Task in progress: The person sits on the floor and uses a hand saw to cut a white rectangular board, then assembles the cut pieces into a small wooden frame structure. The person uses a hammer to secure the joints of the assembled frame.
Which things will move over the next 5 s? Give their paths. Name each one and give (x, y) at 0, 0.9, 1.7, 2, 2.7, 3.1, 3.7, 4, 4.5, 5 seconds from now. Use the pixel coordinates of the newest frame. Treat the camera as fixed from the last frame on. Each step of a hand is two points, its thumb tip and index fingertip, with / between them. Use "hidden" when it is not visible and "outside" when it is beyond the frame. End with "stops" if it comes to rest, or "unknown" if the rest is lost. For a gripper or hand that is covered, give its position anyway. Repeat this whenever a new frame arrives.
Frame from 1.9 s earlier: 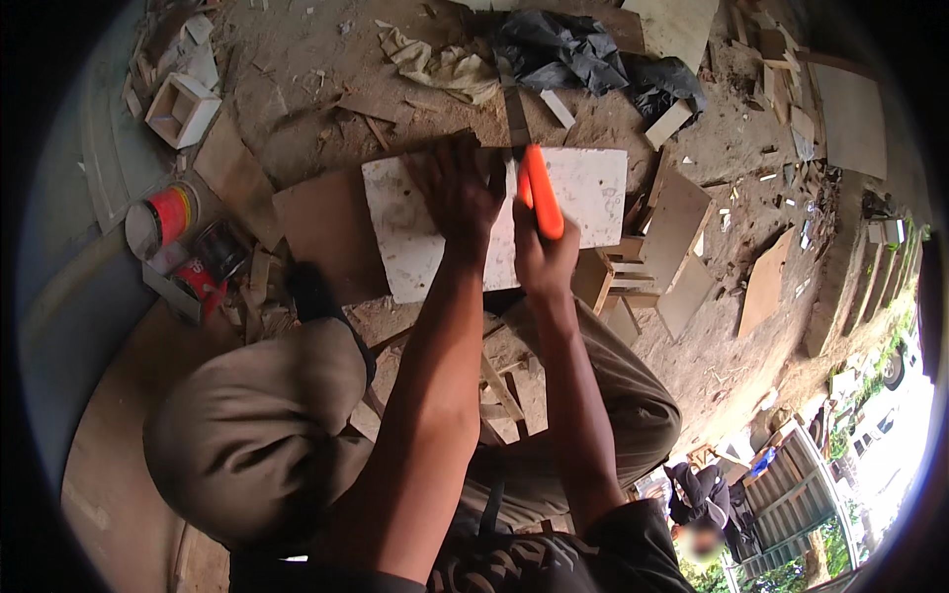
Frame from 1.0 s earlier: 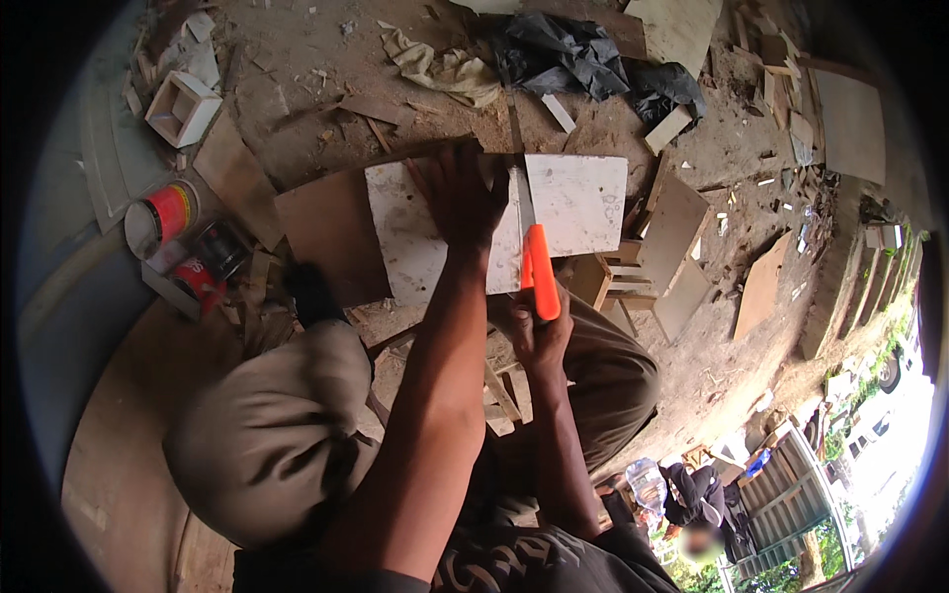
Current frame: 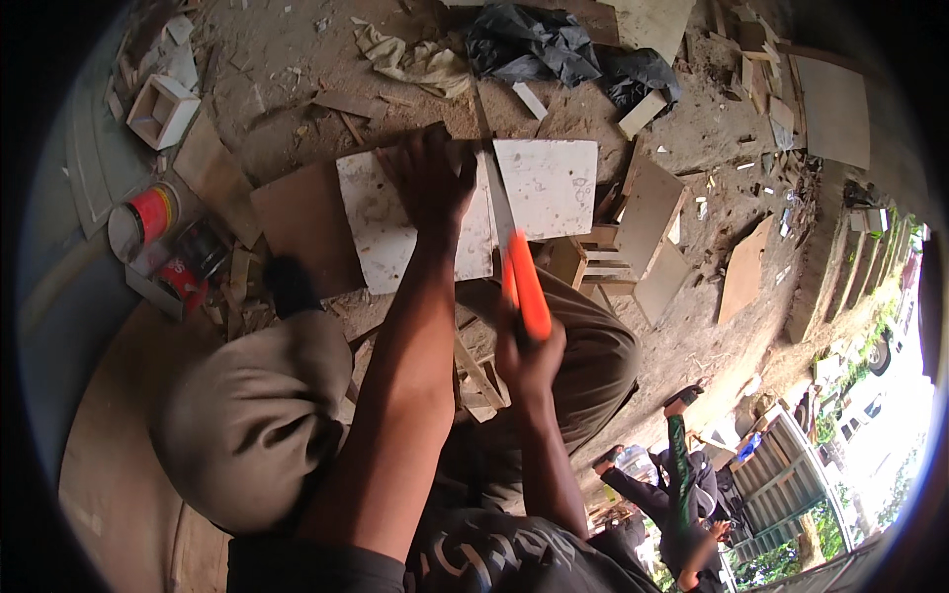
hand saw with orange handle: (513, 240) (505, 163) (512, 265) (518, 229) (502, 149) (489, 159) (492, 152) (504, 234) (504, 147) (509, 181)
large white board: (411, 225) (410, 225) (408, 227) (406, 226) (409, 223) (395, 219) (399, 203) (403, 208) (405, 215) (407, 215)
left hand: (470, 149)/(438, 128) (476, 151)/(445, 124) (472, 151)/(440, 130) (474, 145)/(441, 125) (460, 143)/(441, 127) (464, 149)/(437, 129) (457, 113)/(435, 112) (450, 120)/(437, 130) (459, 120)/(445, 129) (460, 122)/(446, 130)
right hand: (507, 302)/(510, 297) (492, 242)/(496, 238) (511, 340)/(514, 325) (511, 293)/(517, 274) (486, 194)/(486, 218) (470, 198)/(470, 193) (471, 190)/(473, 205) (491, 297)/(497, 317) (488, 216)/(493, 233) (498, 245)/(502, 267)

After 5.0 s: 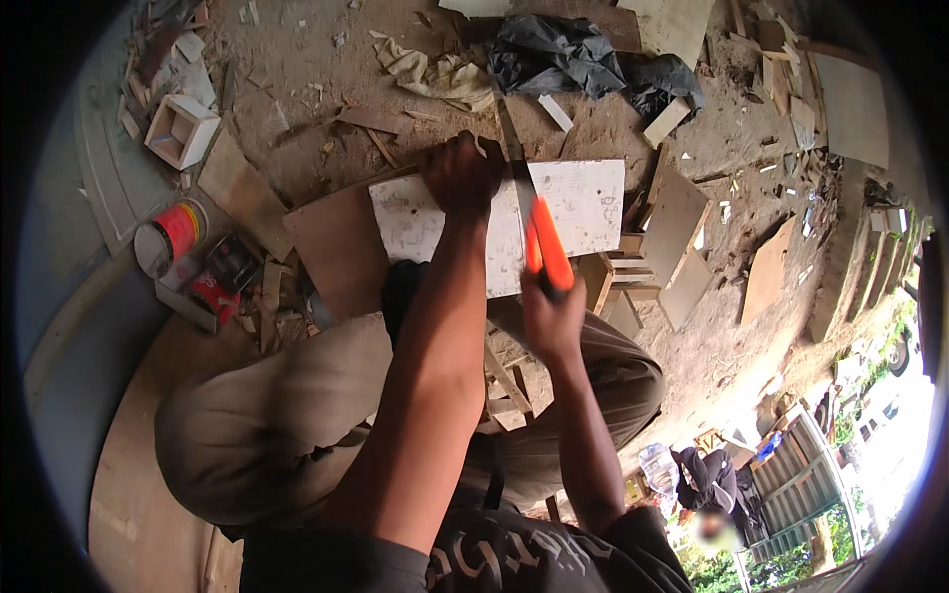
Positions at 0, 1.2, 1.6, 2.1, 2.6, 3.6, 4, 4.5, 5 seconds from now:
hand saw with orange handle: (537, 208) (537, 209) (547, 330) (509, 213) (636, 309) (681, 406) (688, 510) (686, 474) (675, 453)
large white board: (437, 234) (435, 232) (433, 231) (427, 230) (468, 229) (543, 401) (539, 553) (568, 450) (564, 484)
left hand: (486, 142)/(472, 149) (483, 141)/(471, 148) (479, 140)/(466, 146) (482, 136)/(469, 147) (535, 178)/(506, 141) (461, 486)/(418, 343) outside outside/(374, 518) outside/(525, 552)
right hand: (527, 270)/(531, 290) (528, 277)/(532, 293) (544, 422)/(546, 434) (501, 252)/(507, 266) (591, 352)/(581, 361) (636, 427)/(623, 400) (616, 529)/(646, 487) (636, 486)/(655, 447) (627, 464)/(648, 420)

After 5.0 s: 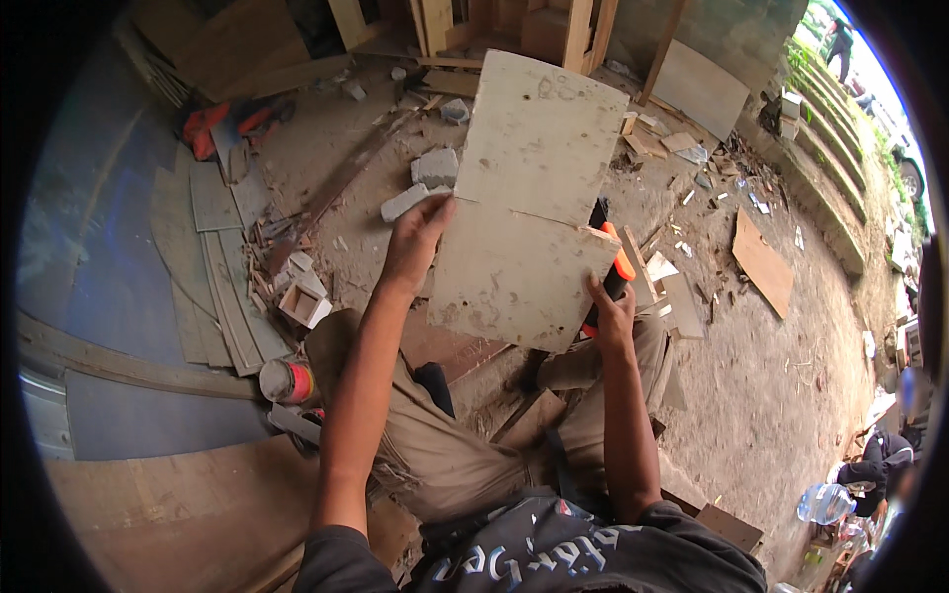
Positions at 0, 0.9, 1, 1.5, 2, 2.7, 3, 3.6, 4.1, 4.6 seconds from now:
hand saw with orange handle: (620, 261) (593, 285) (575, 283) (540, 297) (535, 311) (539, 310) (536, 317) (527, 291) (541, 324) (527, 297)
large white board: (519, 252) (494, 330) (493, 332) (498, 329) stops
left hand: (454, 205)/(464, 199) (505, 283)/(496, 285) (504, 284)/(497, 282) (495, 284)/(478, 271) (495, 284)/(479, 270) (490, 275)/(473, 273) stops
right hand: (589, 276)/(588, 262) (585, 314)/(581, 323) (570, 314)/(568, 323) (532, 319)/(537, 327) (531, 336)/(535, 344) (536, 334)/(543, 345) (536, 344)/(542, 354) (530, 315)/(536, 328) (544, 353)/(549, 349) (533, 326)/(536, 329)

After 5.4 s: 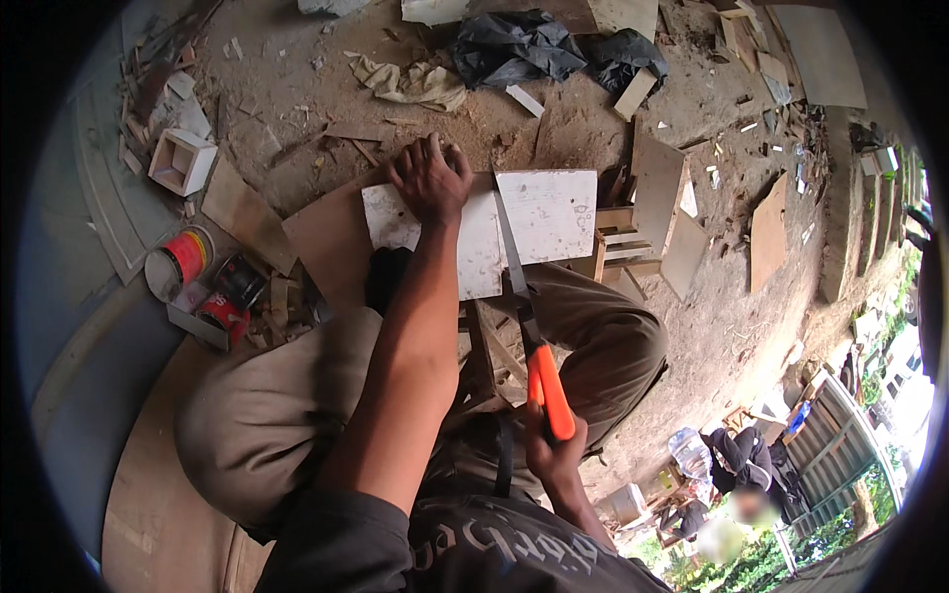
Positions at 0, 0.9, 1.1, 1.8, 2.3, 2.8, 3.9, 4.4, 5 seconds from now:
hand saw with orange handle: (526, 319) (511, 189) (512, 243) (525, 293) (510, 194) (507, 169) (522, 256) (530, 327) (538, 334)
right hand: (532, 392)/(529, 393) (509, 253)/(510, 265) (507, 305)/(511, 307) (523, 359)/(524, 358) (505, 255)/(508, 263) (501, 224)/(504, 231) (521, 316)/(522, 317) (528, 389)/(530, 390) (543, 394)/(540, 398)

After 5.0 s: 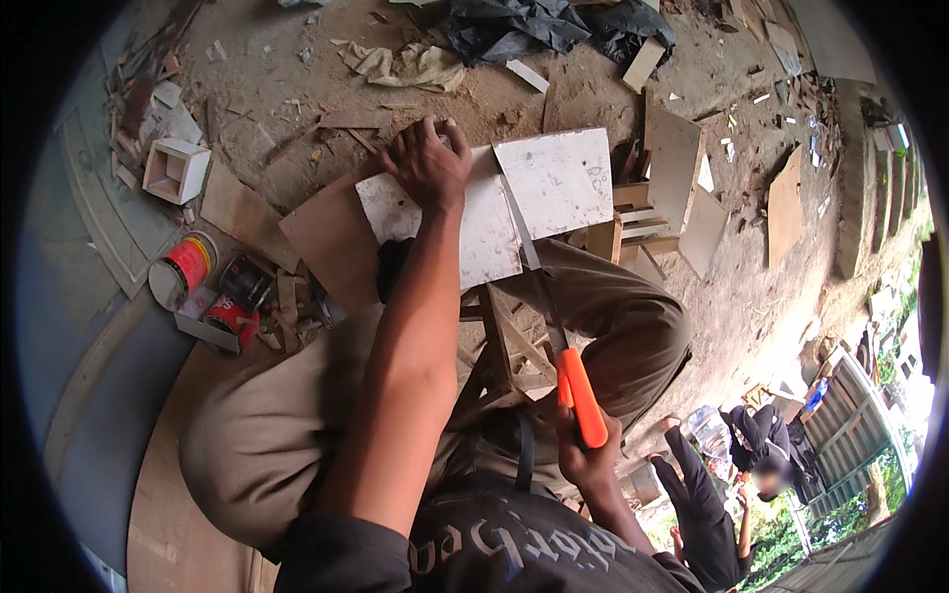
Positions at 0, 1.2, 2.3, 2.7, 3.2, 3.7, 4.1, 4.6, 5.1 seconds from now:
hand saw with orange handle: (555, 326) (549, 308) (526, 224) (524, 188) (556, 302) (561, 321) (524, 186) (524, 187) (548, 257)
right hand: (561, 390)/(558, 394) (539, 370)/(540, 360) (514, 291)/(520, 286) (518, 262)/(522, 254) (550, 352)/(556, 361) (553, 393)/(555, 382) (512, 241)/(518, 250) (509, 246)/(517, 256) (546, 329)/(548, 323)

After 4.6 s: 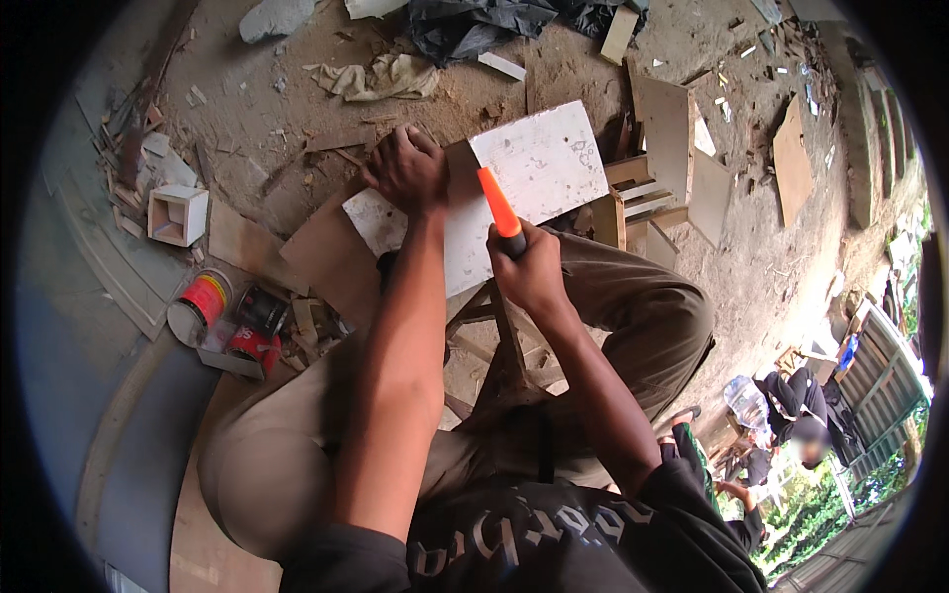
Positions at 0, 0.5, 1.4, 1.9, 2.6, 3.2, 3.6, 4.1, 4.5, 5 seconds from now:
hand saw with orange handle: (489, 182) (530, 248) (664, 217) (484, 245) (405, 237) (418, 257) (451, 243) stops
large white board: (454, 222) (448, 219) (429, 204) (408, 226) stops
small square white board piece: hidden hidden (544, 147) (544, 147) (544, 147) (544, 147) (534, 138) (496, 125) (498, 114) (576, 138)
left hand: (412, 131)/(406, 131) (409, 126)/(402, 126) (477, 128)/(465, 132) (444, 225)/(453, 197) (389, 236)/(374, 220) (462, 192)/(443, 166) (474, 174)/(468, 151) (433, 178)/(430, 161) (430, 186)/(428, 170) (545, 148)/(535, 130)
right hand: (498, 241)/(509, 250) (547, 320)/(549, 313) (572, 238)/(593, 216) (535, 303)/(564, 276) (467, 221)/(481, 215) (537, 182)/(549, 185) (530, 152)/(561, 155) (504, 146)/(538, 145) (515, 119)/(524, 125) (613, 170)/(587, 166)

